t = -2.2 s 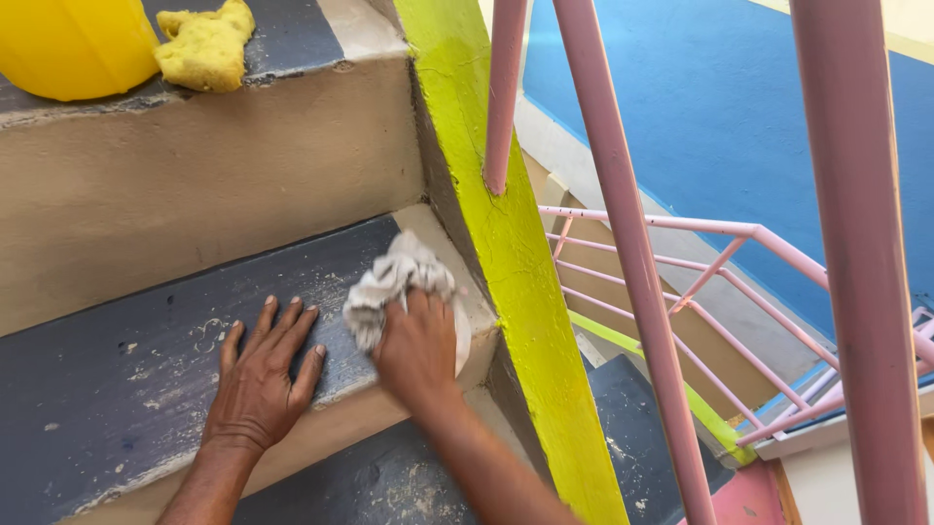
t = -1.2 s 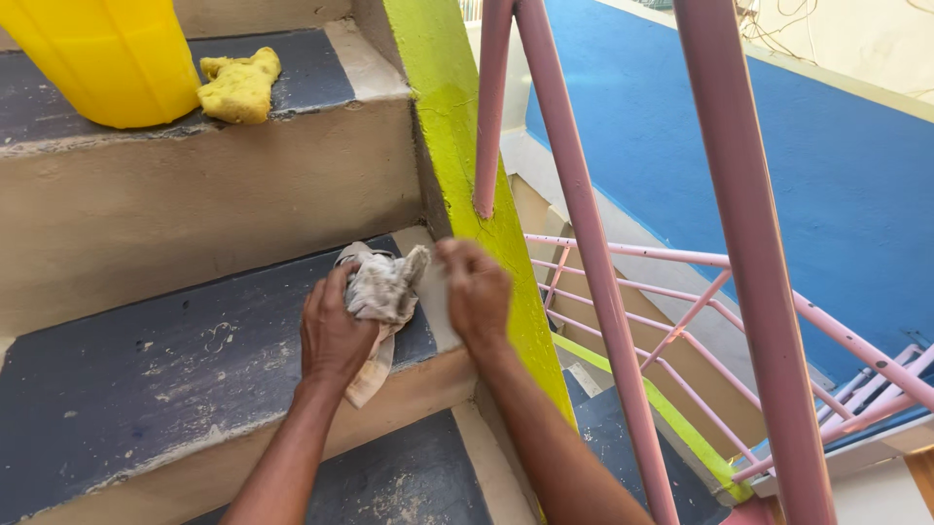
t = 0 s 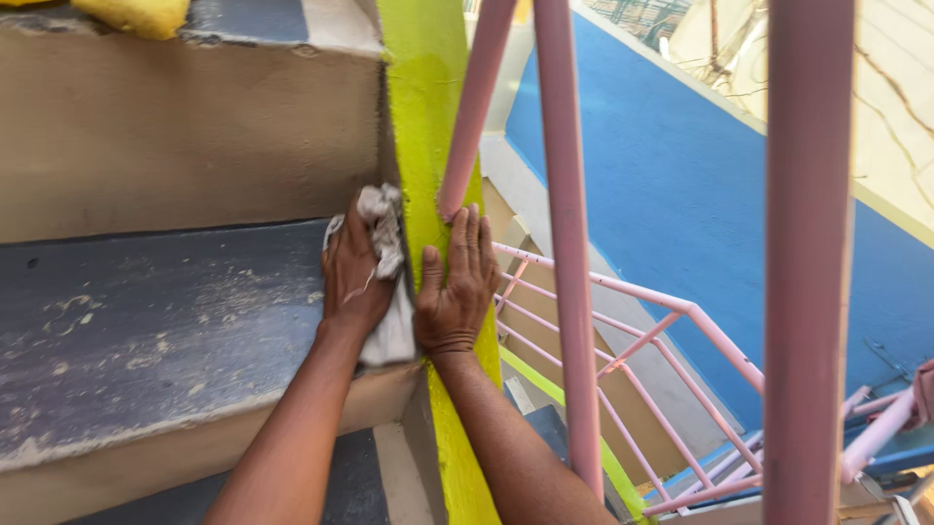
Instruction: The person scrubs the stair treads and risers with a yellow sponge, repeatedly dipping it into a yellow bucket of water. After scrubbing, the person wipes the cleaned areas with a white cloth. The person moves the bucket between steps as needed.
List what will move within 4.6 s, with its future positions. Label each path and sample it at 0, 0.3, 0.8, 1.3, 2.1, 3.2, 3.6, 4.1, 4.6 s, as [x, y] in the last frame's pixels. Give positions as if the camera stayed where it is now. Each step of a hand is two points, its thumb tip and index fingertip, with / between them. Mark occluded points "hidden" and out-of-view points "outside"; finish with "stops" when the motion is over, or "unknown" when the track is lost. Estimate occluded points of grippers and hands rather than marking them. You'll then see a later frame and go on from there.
white cloth: [382, 260] [379, 283] [378, 261] [386, 277] [383, 347] [364, 335] [377, 269] [324, 297] [374, 184]
left hand: [393, 246]/[363, 204] [385, 299]/[369, 260] [364, 264]/[363, 235] [373, 270]/[371, 232] [367, 349]/[377, 300] [354, 328]/[357, 282] [352, 244]/[358, 218] [303, 292]/[300, 241] [381, 199]/[373, 179]

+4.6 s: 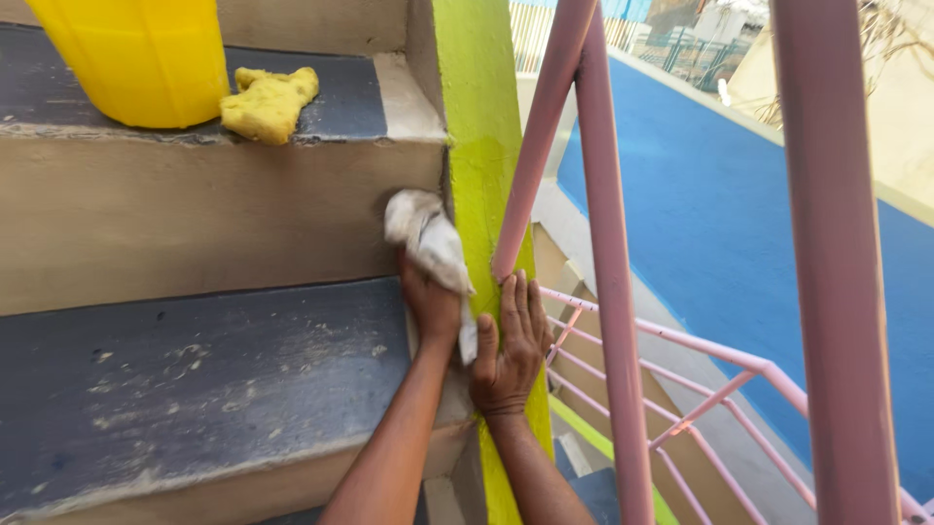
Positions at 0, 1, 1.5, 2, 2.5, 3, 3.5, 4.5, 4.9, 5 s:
white cloth: [430, 248] [413, 361] [403, 339] [481, 356] [489, 289] [500, 284] [465, 311] [492, 266] [493, 340] [500, 332]
left hand: [436, 262]/[430, 244] [428, 385]/[432, 333] [393, 381]/[405, 351] [423, 384]/[422, 333] [435, 370]/[435, 309] [432, 370]/[435, 310] [426, 360]/[436, 325] [432, 362]/[439, 306] stops
right hand: [481, 321]/[511, 282] [446, 339]/[506, 281] [366, 366]/[385, 329] [465, 386]/[487, 346] [502, 291]/[512, 263] [514, 300]/[512, 264] [471, 355]/[460, 323] [521, 256]/[541, 234] [512, 328]/[532, 300] [524, 320]/[534, 285]

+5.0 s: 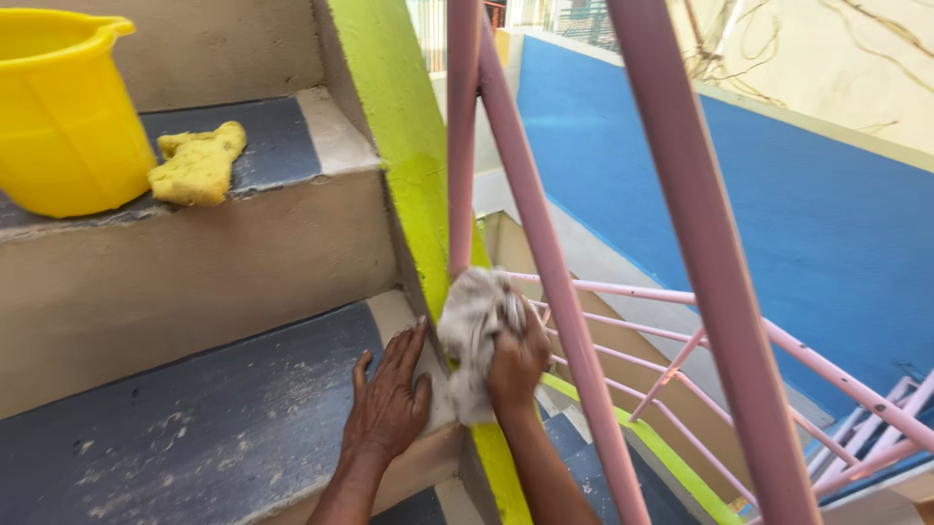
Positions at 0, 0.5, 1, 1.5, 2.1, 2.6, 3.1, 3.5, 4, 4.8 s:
white cloth: [482, 332] [507, 391] [497, 404] [483, 357] [474, 356] [475, 359] [459, 319] [508, 437] [511, 448] [464, 312]
left hand: [422, 378]/[420, 319] [425, 381]/[421, 322] [433, 385]/[418, 321] [430, 387]/[419, 326] [412, 374]/[424, 329] [410, 374]/[416, 320] [410, 377]/[413, 337] [400, 376]/[413, 322] [403, 376]/[410, 325] [399, 374]/[416, 333]
right hand: [502, 315]/[504, 279] [516, 389]/[527, 353] [496, 413]/[520, 368] [483, 378]/[504, 335] [469, 380]/[478, 337] [477, 402]/[468, 350] [461, 337]/[471, 284] [490, 447]/[497, 390] [497, 449]/[500, 398] [453, 307]/[482, 271]

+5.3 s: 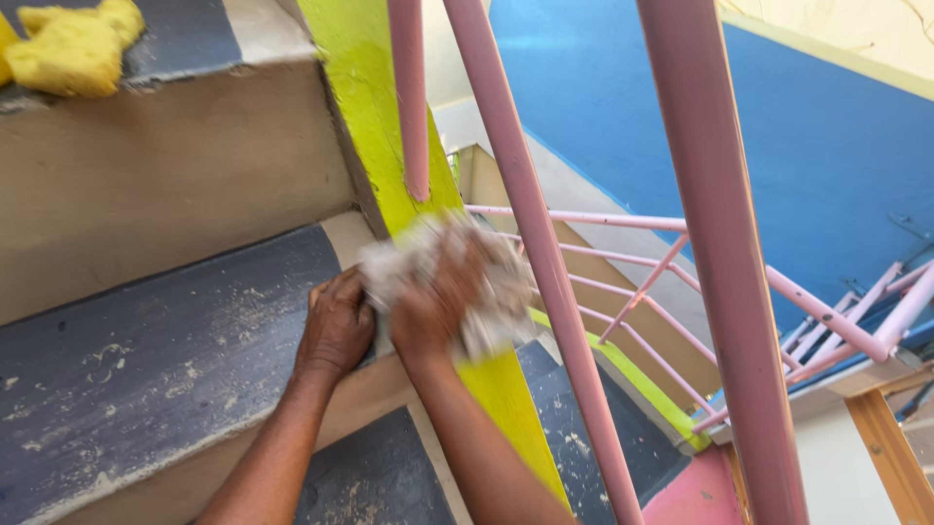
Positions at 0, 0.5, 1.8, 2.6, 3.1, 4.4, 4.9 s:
white cloth: [450, 281] [504, 381] [488, 371] [358, 317] [28, 398] [27, 379] [190, 323]
left hand: [364, 294]/[378, 268] [358, 291]/[383, 247] [386, 302]/[375, 250] [202, 362]/[200, 318] outside outside outside
right hand: [417, 264]/[450, 224] [476, 356]/[518, 327] [448, 359]/[489, 331] [348, 313]/[349, 252] [11, 454]/outside outside [212, 333]/[171, 301]

